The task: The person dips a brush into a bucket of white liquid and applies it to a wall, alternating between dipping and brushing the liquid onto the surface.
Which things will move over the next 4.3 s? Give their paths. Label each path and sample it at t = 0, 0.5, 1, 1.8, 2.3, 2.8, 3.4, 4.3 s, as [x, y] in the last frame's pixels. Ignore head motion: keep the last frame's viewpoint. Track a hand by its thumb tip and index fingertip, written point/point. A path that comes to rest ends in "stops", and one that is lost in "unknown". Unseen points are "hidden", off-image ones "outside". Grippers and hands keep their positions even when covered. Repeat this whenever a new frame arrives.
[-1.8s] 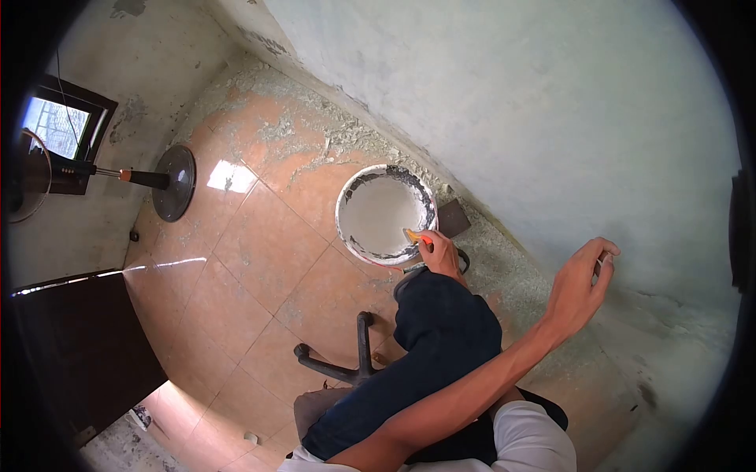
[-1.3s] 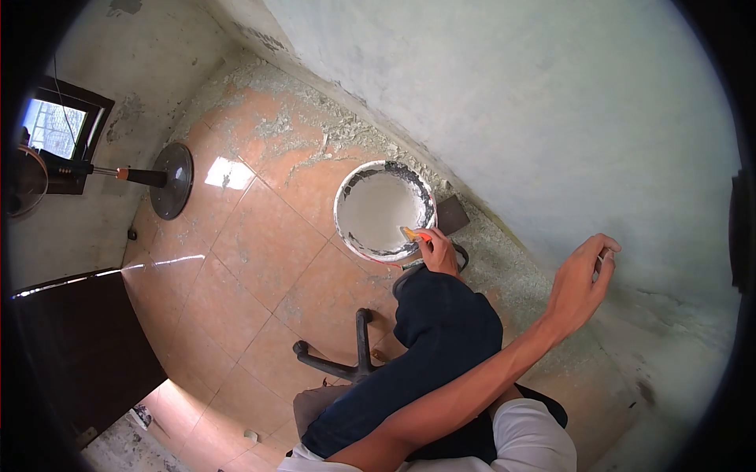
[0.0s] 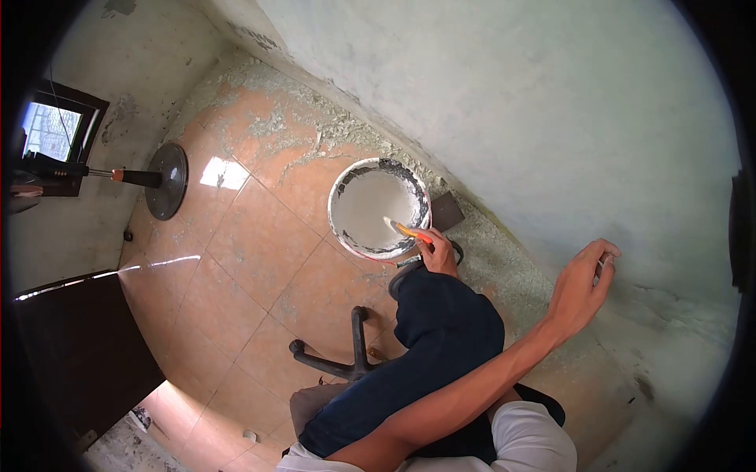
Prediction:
paintbrush with yellow and orange handle: [406, 231] [418, 230] [586, 331] hidden hidden hidden hidden hidden
left hand: [611, 258]/[613, 252] [613, 261]/[616, 255] [627, 282]/[634, 276] [615, 334]/[620, 329] [600, 381]/[602, 361] [601, 374]/[602, 361] [591, 369]/[594, 356] [588, 372]/[590, 360]
right hand: [420, 239]/[418, 234] [437, 233]/[431, 231] [525, 290]/[523, 291] unknown

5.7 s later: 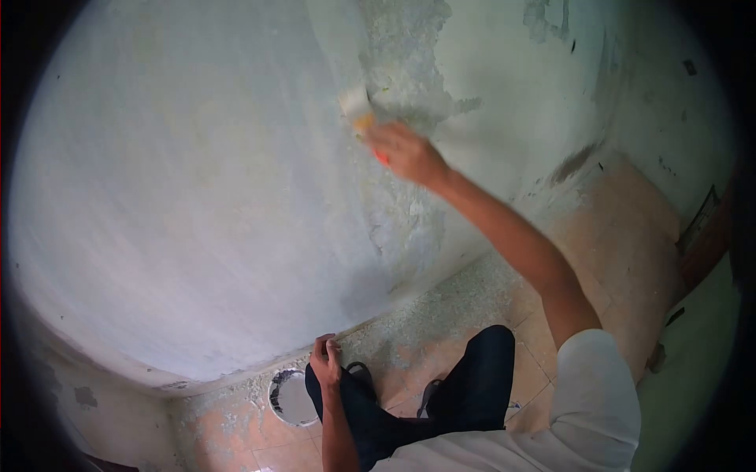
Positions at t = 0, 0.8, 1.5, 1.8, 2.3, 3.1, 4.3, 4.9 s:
paintbrush with yellow and orange handle: [365, 125] [366, 153] [357, 125] [356, 99] [374, 231] [356, 130] outside hidden
right hand: [377, 151]/[367, 141] [374, 170]/[365, 162] [368, 144]/[360, 134] [368, 132]/[361, 123] [381, 230]/[377, 229] [371, 146]/[362, 136] unknown

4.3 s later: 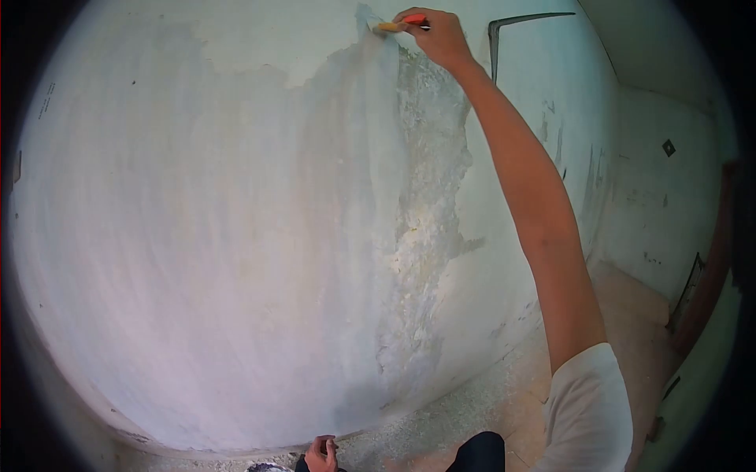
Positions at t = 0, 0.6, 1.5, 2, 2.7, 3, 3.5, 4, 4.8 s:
paintbrush with yellow and orange handle: [392, 26] [413, 11] [393, 294] [390, 270] [385, 231] [389, 274] [398, 278] [387, 364] [406, 416]
left hand: [330, 440]/[330, 438] [329, 442]/[329, 440] [328, 447]/[334, 448] [325, 447]/[330, 447] stops
right hand: [399, 22]/[396, 15] [424, 9]/[419, 5] [404, 295]/[395, 291] [408, 82]/[397, 71] [407, 234]/[396, 229] [403, 289]/[395, 285] [414, 288]/[405, 284] [398, 373]/[393, 368] [407, 429]/[404, 427]

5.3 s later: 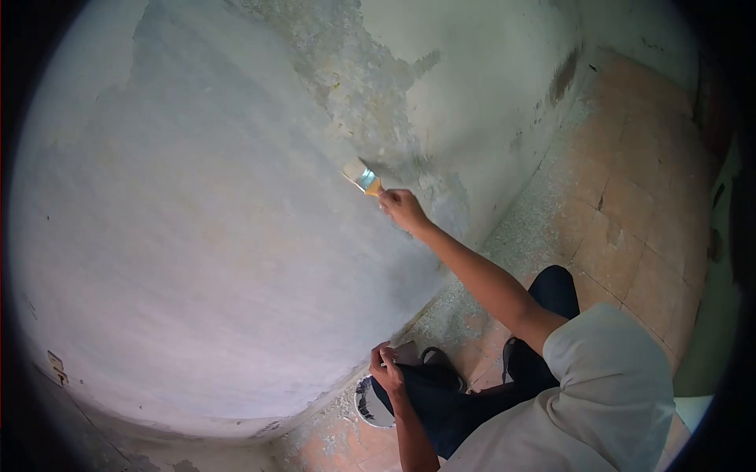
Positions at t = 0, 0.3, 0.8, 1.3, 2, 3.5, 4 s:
paintbrush with yellow and orange handle: [372, 188] [402, 226] [394, 209] [370, 183] [392, 200] [422, 262] [377, 189]
right hand: [382, 191]/[386, 211] [406, 228]/[411, 243] [394, 212]/[406, 219] [375, 188]/[381, 201] [396, 206]/[405, 227] [421, 255]/[428, 269] [383, 191]/[389, 211]

